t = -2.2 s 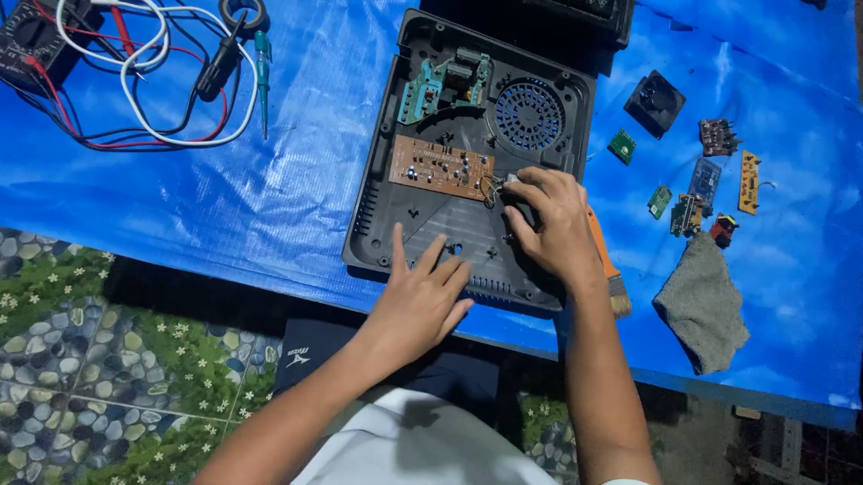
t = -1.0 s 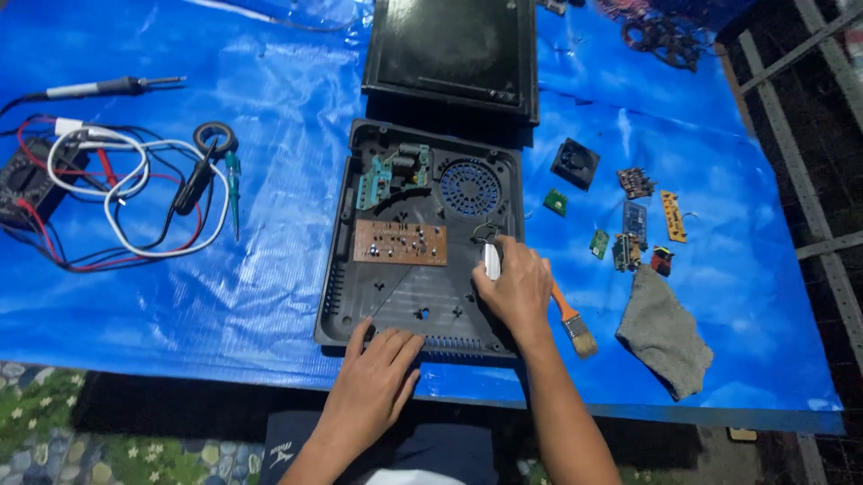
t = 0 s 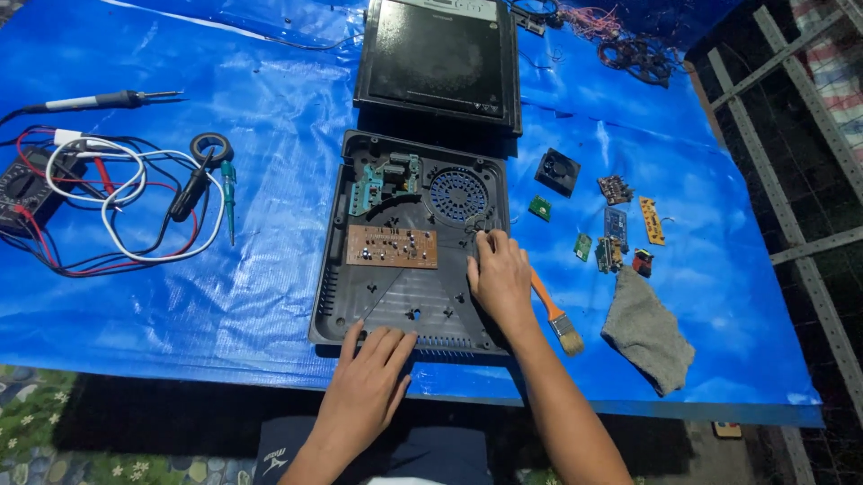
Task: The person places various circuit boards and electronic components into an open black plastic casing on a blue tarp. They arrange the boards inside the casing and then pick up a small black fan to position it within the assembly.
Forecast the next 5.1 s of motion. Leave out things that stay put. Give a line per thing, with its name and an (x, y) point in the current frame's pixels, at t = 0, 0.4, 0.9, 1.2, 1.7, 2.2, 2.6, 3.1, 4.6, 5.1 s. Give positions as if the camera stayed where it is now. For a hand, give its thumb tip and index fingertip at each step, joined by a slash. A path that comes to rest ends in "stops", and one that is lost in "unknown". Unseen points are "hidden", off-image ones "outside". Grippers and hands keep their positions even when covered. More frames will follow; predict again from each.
small square green circuit board: (539, 207) (539, 207) (539, 207) (539, 207) (539, 207) (539, 207) (539, 207) (539, 207) (503, 233) (446, 257)
small narrow brown circuit board: (603, 253) (603, 253) (605, 251) (606, 250) (596, 252) (580, 265) stops
left hand: (404, 378)/(411, 332) (407, 384)/(412, 338) (346, 419)/(357, 403) (284, 411)/(285, 418) (285, 416)/(273, 441) (284, 413)/(274, 432) (281, 410)/(272, 438) (285, 414)/(274, 442) (285, 401)/(273, 435) (283, 408)/(271, 445)
right hand: (473, 259)/(482, 233) (485, 266)/(493, 238) (582, 272)/(606, 244) (598, 270)/(619, 246) (620, 264)/(622, 244) (453, 273)/(454, 239) (419, 271)/(428, 221) (571, 231)/(589, 211) (512, 228)/(508, 213) (450, 254)/(452, 245)

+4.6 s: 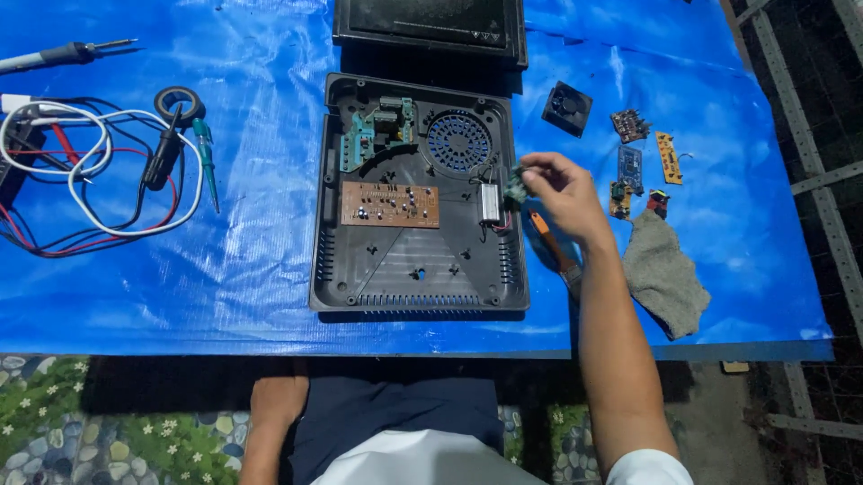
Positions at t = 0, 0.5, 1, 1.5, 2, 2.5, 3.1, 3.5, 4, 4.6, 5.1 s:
small square green circuit board: (515, 185) (454, 213) (457, 216) (456, 214) (458, 216) (461, 216) (466, 208) stops
left hand: (300, 363)/(291, 395) (298, 369)/(290, 404) (297, 372)/(291, 397) (297, 372)/(291, 400) (297, 373)/(291, 398) (300, 369)/(292, 397) (301, 366)/(295, 387) (303, 364)/(297, 385) (300, 370)/(296, 388) (242, 371)/(248, 373) (306, 282)/(282, 249)
right hand: (526, 177)/(522, 161) (460, 208)/(462, 199) (466, 232)/(458, 207) (461, 230)/(459, 199) (459, 231)/(459, 201) (457, 232)/(459, 193) (612, 196)/(638, 190) (624, 174)/(646, 184) (606, 201)/(619, 188) (673, 182)/(701, 173) (661, 179)/(689, 170)

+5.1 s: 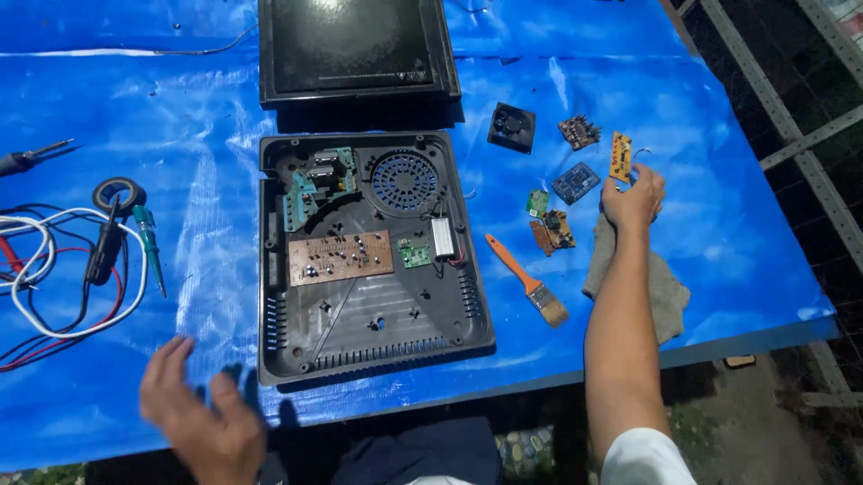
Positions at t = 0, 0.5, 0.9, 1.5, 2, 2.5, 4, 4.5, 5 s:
square brown circuit board with capacitors: (580, 132) (580, 132) (562, 137) (571, 110) (372, 226) (345, 285) (342, 287) (344, 288) (339, 254)
long yellow circuit board: (620, 158) (608, 154) (597, 151) stops
left hand: (223, 374)/(195, 343) (265, 329)/(253, 290) (262, 321)/(246, 278) (260, 312)/(242, 271) (232, 330)/(213, 289) (228, 333)/(212, 293) stops
right hand: (610, 179)/(635, 165) (578, 148)/(600, 130) (551, 137)/(570, 130) (556, 129)/(578, 92) (373, 270)/(346, 215) (338, 323)/(322, 282) (333, 318)/(311, 276) (334, 321)/(309, 269) (321, 290)/(313, 232)

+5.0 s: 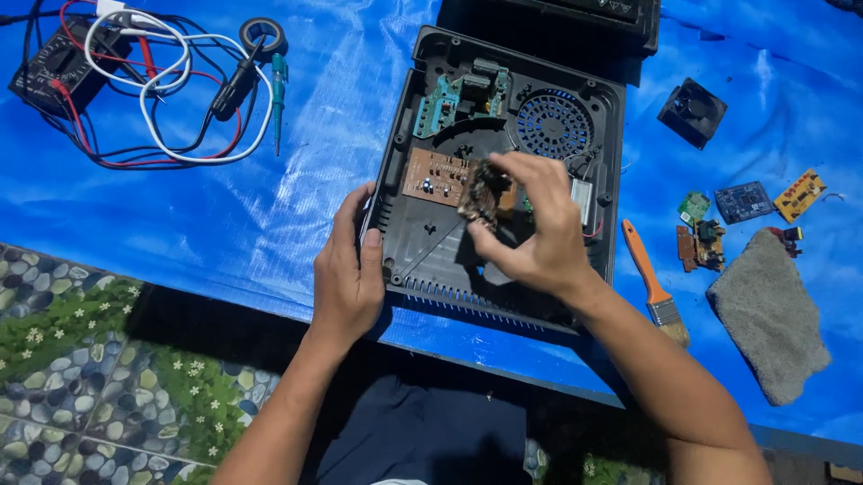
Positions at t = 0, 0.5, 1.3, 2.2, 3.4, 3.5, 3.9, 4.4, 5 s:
square brown circuit board with capacitors: (483, 195) (579, 166) (533, 231) (580, 183) (426, 229) (442, 219) (495, 233) (491, 244) (494, 245)
right hand: (471, 223)/(490, 156) (592, 187)/(587, 119) (529, 245)/(538, 230) (581, 185)/(580, 166) (418, 250)/(412, 201) (437, 239)/(429, 187) (494, 256)/(484, 198) (490, 268)/(480, 203) (500, 270)/(487, 213)

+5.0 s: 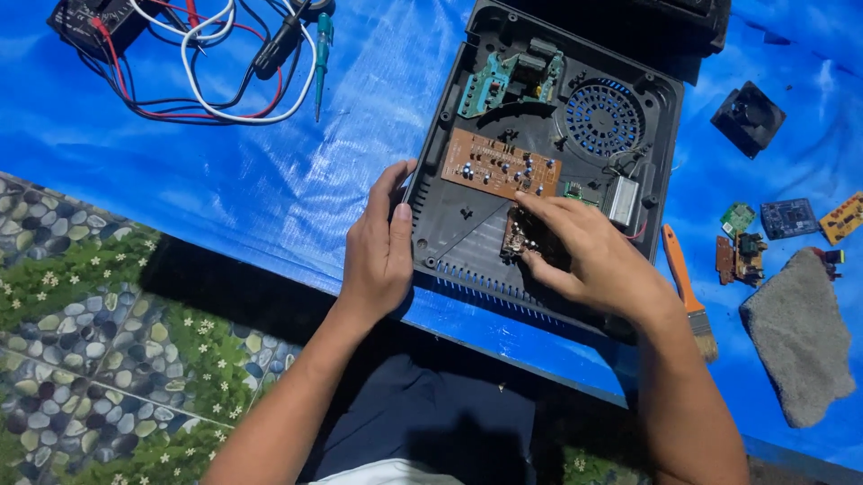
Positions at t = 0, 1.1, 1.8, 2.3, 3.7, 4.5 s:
right hand: (530, 263)/(523, 202) (542, 261)/(540, 188) (537, 259)/(533, 191) (534, 252)/(530, 189) (551, 260)/(549, 217) (527, 245)/(527, 217)

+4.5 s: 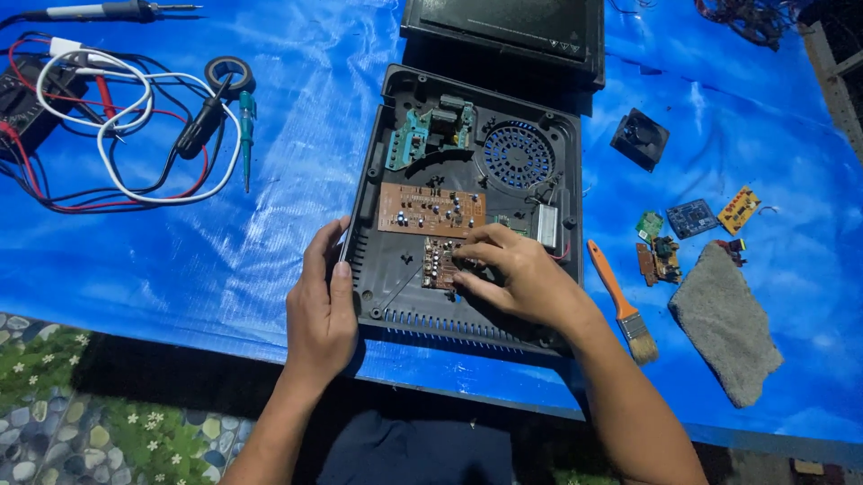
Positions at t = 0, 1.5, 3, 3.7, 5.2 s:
right hand: (461, 279)/(457, 254) (484, 243)/(467, 220) (467, 224)/(463, 213) stops

